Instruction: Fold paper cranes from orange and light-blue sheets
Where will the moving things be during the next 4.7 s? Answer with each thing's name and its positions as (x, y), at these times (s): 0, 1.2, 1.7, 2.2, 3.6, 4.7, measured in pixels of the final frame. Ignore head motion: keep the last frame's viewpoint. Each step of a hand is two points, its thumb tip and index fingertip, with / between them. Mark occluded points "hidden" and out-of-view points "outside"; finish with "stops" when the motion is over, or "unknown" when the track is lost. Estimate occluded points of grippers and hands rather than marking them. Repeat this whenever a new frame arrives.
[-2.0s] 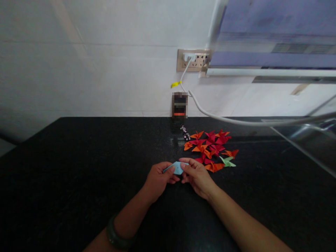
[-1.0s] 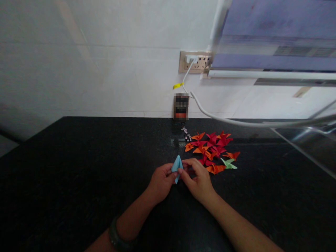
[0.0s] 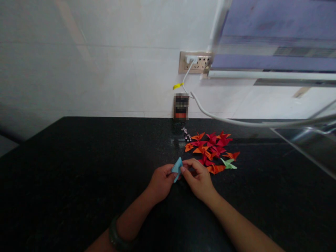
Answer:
left hand: (179, 174)/(183, 173) (183, 174)/(185, 170) (183, 173)/(185, 167) (177, 168)/(181, 165) (177, 165)/(180, 166) (175, 166)/(175, 167)
right hand: (182, 168)/(180, 166) (181, 169)/(179, 171) (180, 170)/(179, 174) (179, 173)/(171, 172) (172, 190)/(172, 173) (179, 168)/(180, 176)

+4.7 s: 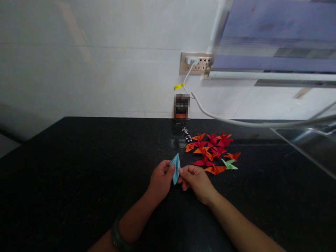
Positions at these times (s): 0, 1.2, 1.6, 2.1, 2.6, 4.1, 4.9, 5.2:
light-blue origami paper: (176, 169) (179, 179) (175, 178) (175, 180) (176, 184) (176, 175) (175, 171) (177, 167)
left hand: (175, 166)/(176, 167) (180, 170)/(181, 179) (177, 166)/(178, 175) (179, 168)/(177, 177) (178, 172)/(177, 177) (176, 164)/(178, 168) (174, 164)/(175, 168) (182, 172)/(183, 174)
right hand: (180, 168)/(181, 177) (180, 171)/(183, 175) (180, 180)/(176, 175) (178, 180)/(176, 179) (176, 183)/(177, 182) (182, 172)/(183, 173) (174, 178)/(177, 185) (179, 171)/(182, 183)

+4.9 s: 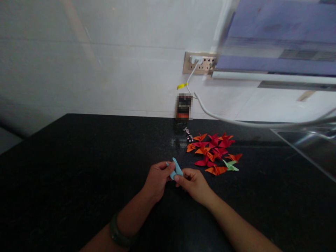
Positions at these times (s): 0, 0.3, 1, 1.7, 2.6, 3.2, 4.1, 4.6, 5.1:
light-blue origami paper: (176, 171) (178, 167) (180, 172) (185, 178) (177, 168) (178, 171) (174, 169) (176, 173) (177, 170)
left hand: (176, 164)/(176, 168) (183, 171)/(184, 173) (183, 171)/(183, 174) (186, 181)/(185, 185) (180, 169)/(180, 169) (180, 171)/(182, 173) (179, 168)/(180, 171) (180, 168)/(179, 175) (181, 168)/(181, 171)
right hand: (175, 177)/(178, 184) (180, 171)/(183, 182) (181, 171)/(180, 173) (185, 169)/(185, 173) (184, 170)/(184, 170) (185, 170)/(184, 171) (182, 177)/(177, 175) (182, 171)/(183, 172) (182, 171)/(183, 176)

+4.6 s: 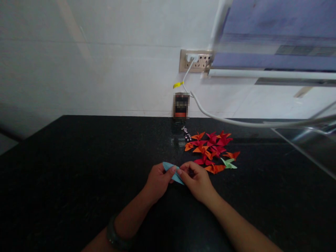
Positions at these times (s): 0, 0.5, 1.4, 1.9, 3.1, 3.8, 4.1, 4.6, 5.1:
left hand: (177, 168)/(177, 175) (178, 168)/(178, 171) (177, 171)/(178, 174) (179, 174)/(175, 166) (179, 178)/(177, 185) (178, 173)/(180, 180) (179, 174)/(180, 180) (177, 172)/(177, 176) (178, 175)/(177, 178)
right hand: (180, 170)/(181, 172) (180, 170)/(181, 176) (180, 172)/(178, 175) (178, 172)/(181, 178) (182, 172)/(179, 172) (185, 179)/(177, 177) (182, 173)/(179, 167) stops

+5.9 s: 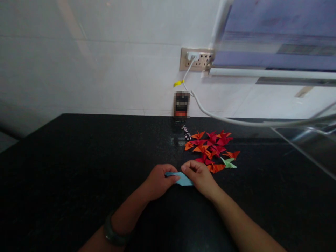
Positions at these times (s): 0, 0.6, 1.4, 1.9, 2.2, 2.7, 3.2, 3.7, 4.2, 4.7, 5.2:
light-blue origami paper: (180, 178) (177, 178) (179, 176) (178, 165) (178, 168) (177, 166) (178, 165) (175, 162) stops
left hand: (179, 177)/(178, 180) (177, 177)/(177, 179) (179, 175)/(178, 177) (178, 169)/(178, 168) (178, 169)/(179, 171) (178, 168)/(180, 168) (177, 169)/(181, 171) stops
right hand: (181, 168)/(182, 173) (181, 177)/(178, 180) (182, 171)/(182, 177) (179, 168)/(181, 171) (181, 170)/(182, 173) (182, 166)/(182, 167) (184, 166)/(181, 167) (180, 170)/(173, 165) (180, 170)/(173, 167) (180, 170)/(174, 169) (180, 171)/(174, 170)

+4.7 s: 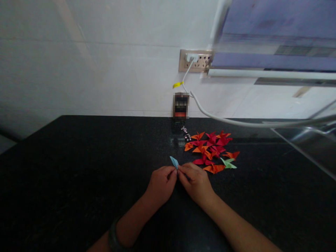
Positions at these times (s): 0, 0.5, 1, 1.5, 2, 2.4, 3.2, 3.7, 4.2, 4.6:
light-blue origami paper: (175, 164) (175, 165) (175, 165) (176, 165) (178, 166) (178, 165) (180, 169) stops
left hand: (176, 171)/(181, 173) (176, 172)/(181, 173) (175, 173)/(180, 176) (175, 173)/(179, 176) (176, 174)/(179, 178) (178, 172)/(182, 170) (177, 172)/(178, 173) (177, 171)/(172, 165) (179, 173)/(177, 170) (176, 170)/(178, 169)

